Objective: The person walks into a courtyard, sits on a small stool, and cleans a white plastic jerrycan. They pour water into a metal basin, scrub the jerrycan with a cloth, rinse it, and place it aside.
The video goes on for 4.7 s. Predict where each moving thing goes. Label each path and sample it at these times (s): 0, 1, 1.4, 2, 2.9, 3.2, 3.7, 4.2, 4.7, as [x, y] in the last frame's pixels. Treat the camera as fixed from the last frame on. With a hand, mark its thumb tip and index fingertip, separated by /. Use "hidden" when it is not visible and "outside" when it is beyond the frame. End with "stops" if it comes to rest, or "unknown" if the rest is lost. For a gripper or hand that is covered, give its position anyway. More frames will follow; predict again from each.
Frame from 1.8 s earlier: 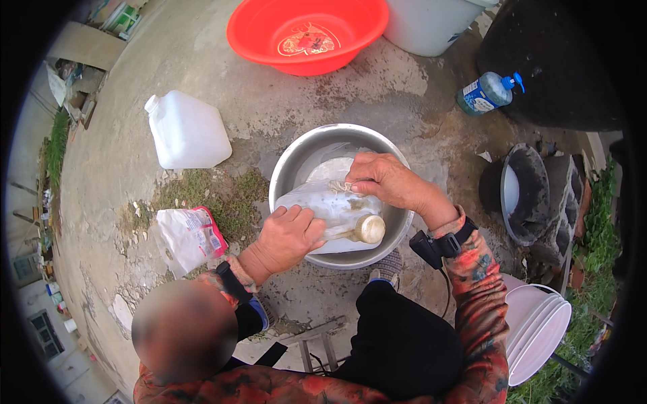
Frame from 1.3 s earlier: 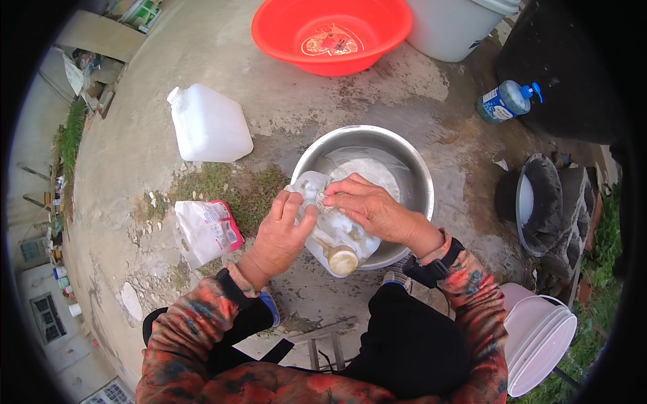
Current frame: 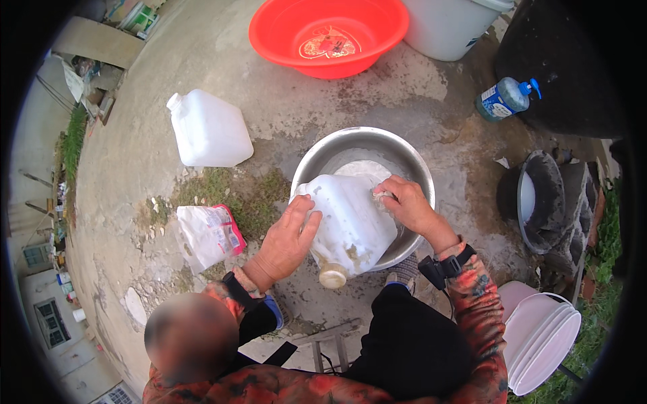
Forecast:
white jerrycan with yellowish cap: [346, 224] [368, 200] [364, 216] [368, 220] [349, 202] [341, 194] [352, 207] [356, 210] [359, 214]
small grey cloth: [382, 197] [331, 209] [345, 165] [357, 176] [392, 190] [337, 176] [367, 182] [365, 181] [381, 175]
left hand: [305, 232]/[316, 212] [344, 232]/[345, 199] [355, 227]/[353, 200] [364, 245]/[356, 215] [338, 217]/[345, 180] [329, 203]/[341, 169] [336, 193]/[339, 177] [333, 199]/[337, 183] [330, 215]/[333, 198]
right hand: [387, 206]/[378, 199] [346, 215]/[339, 203] [356, 178]/[357, 175] [363, 180]/[364, 176] [395, 197]/[392, 189] [354, 211]/[353, 197] [388, 202]/[380, 191] [380, 190]/[379, 178] [394, 191]/[388, 181]

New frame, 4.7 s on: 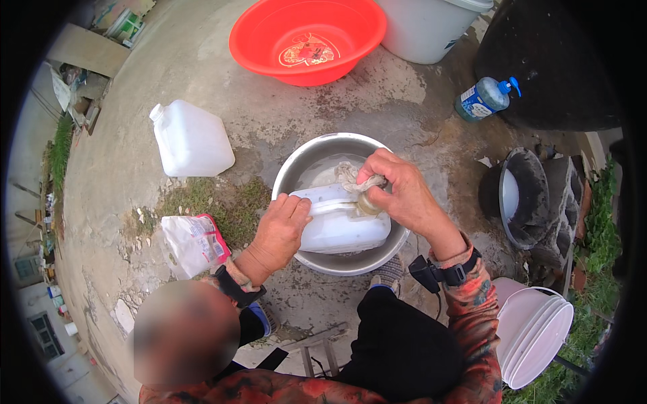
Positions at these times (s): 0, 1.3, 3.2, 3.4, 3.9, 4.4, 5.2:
white jerrycan with yellowish cap: [338, 219] [340, 213] [325, 207] [327, 209] [332, 208] [333, 213] [334, 207]
small grey cloth: [357, 180] [353, 183] [371, 206] [380, 199] [341, 193] [337, 187] [338, 195]
left hand: [309, 222]/[311, 204] [330, 222]/[322, 210] [305, 224]/[293, 214] [313, 225]/[301, 217] [322, 221]/[309, 213] [325, 223]/[310, 215] [327, 228]/[315, 203]
right hand: [371, 195]/[364, 185] [361, 218]/[359, 203] [378, 216]/[376, 209] [377, 209]/[383, 197] [342, 215]/[337, 198] [347, 199]/[345, 186] [337, 201]/[343, 197]

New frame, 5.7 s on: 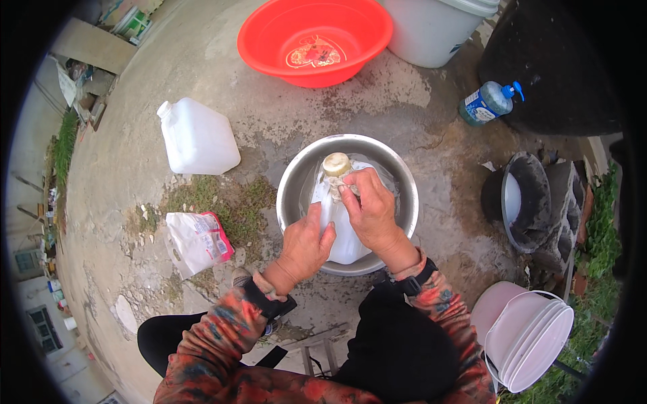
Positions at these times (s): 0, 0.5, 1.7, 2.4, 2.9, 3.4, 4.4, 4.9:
white jerrycan with yellowish cap: [339, 209] [340, 211] [337, 208] [344, 210] [333, 213] [335, 218] [328, 217] [319, 226]
small grey cloth: [339, 187] [354, 189] [370, 191] [382, 188] [383, 182] [392, 196] [368, 234] [352, 203]
left hand: [330, 226]/[320, 208] [326, 222]/[316, 204] [322, 220]/[317, 200] [346, 218]/[329, 215] [323, 217]/[307, 215] [336, 237]/[325, 226] [327, 267]/[330, 262] [303, 281]/[302, 279]
right hand: [345, 194]/[349, 186] [360, 188]/[360, 181] [372, 192]/[375, 182] [377, 173]/[371, 170] [380, 184]/[378, 175] [397, 201]/[395, 193] [370, 239]/[365, 229] [347, 209]/[345, 201]

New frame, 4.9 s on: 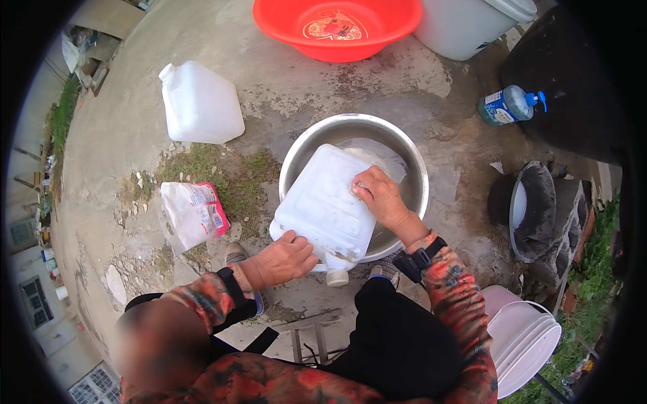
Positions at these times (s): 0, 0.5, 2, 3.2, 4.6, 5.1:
white jerrycan with yellowish cap: [323, 208] [327, 209] [317, 193] [319, 189] [312, 187] [325, 174]
small grey cloth: [361, 187] hidden [368, 159] [374, 191] [363, 180] [389, 171]
left hand: [302, 264]/[301, 262] [300, 265]/[299, 262] [278, 232]/[279, 221] [280, 215]/[280, 209] [275, 196]/[279, 200] [292, 176]/[301, 181]
right hand: [354, 193]/[354, 184] [386, 179]/[385, 174] [363, 165]/[371, 160] [375, 196]/[375, 187] [371, 196]/[370, 187] [385, 188]/[390, 176]

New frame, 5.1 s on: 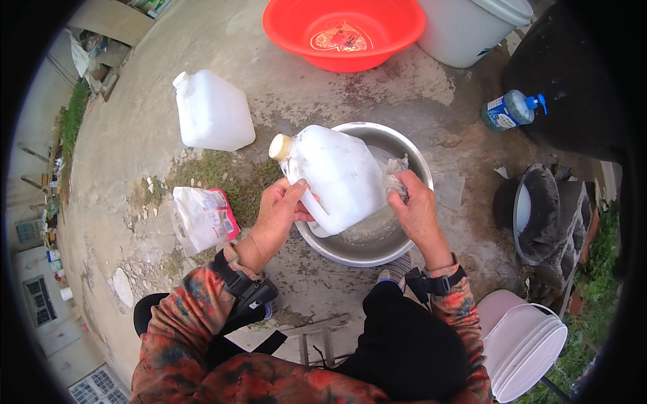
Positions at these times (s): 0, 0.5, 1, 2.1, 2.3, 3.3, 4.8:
white jerrycan with yellowish cap: [334, 180] [349, 156] [357, 165] [315, 189] [287, 227] [261, 230] [286, 195]
small grey cloth: [395, 177] [364, 179] [375, 202] [402, 196] [399, 187] hidden [442, 188]
metal basin: [363, 194] [363, 194] [363, 194] [363, 194] [363, 194] [364, 194] [417, 189]
left hand: [303, 181]/[311, 186] [342, 151]/[345, 163] [358, 160]/[360, 166] [279, 204]/[276, 193] [264, 253]/[248, 243] [259, 288]/[241, 275] [288, 211]/[272, 205]
right hand: [392, 193]/[396, 182] [359, 219]/[357, 205] [367, 242]/[368, 236] [394, 192]/[395, 196] [398, 183]/[392, 180] [423, 199]/[435, 187] [437, 188]/[449, 183]

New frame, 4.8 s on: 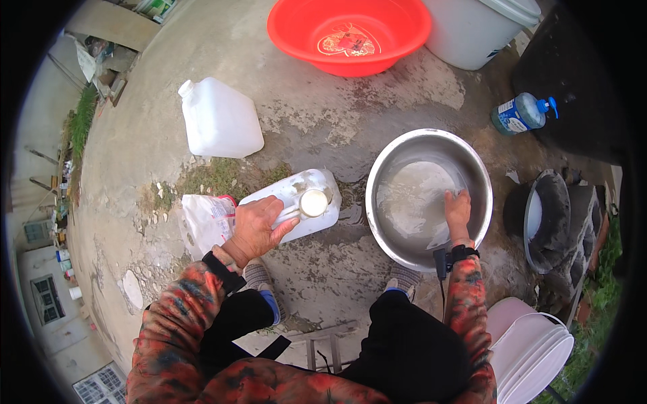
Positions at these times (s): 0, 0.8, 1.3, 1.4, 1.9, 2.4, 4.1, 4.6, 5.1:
white jerrycan with yellowish cap: [293, 205] [300, 220] [307, 227] [307, 226] [308, 229] [300, 208] [295, 183] [301, 112] [291, 113]
small grey cloth: [453, 194] [325, 198] [324, 199] [319, 206] [342, 201] [364, 197] [427, 221] [426, 222] [431, 226]
left hand: [295, 221]/[279, 215] [311, 261]/[294, 256] [316, 281]/[301, 276] [316, 283]/[302, 278] [319, 285]/[304, 281] [310, 240]/[293, 233] [282, 180]/[266, 176] [280, 113]/[271, 99] [196, 123]/[190, 117]
right hand: [447, 194]/[459, 189] [320, 189]/[312, 190] [325, 205]/[314, 195] [322, 212]/[310, 201] [322, 225]/[309, 212] [360, 188]/[351, 179] [430, 225]/[430, 219] [431, 229]/[430, 215] [433, 228]/[436, 219]

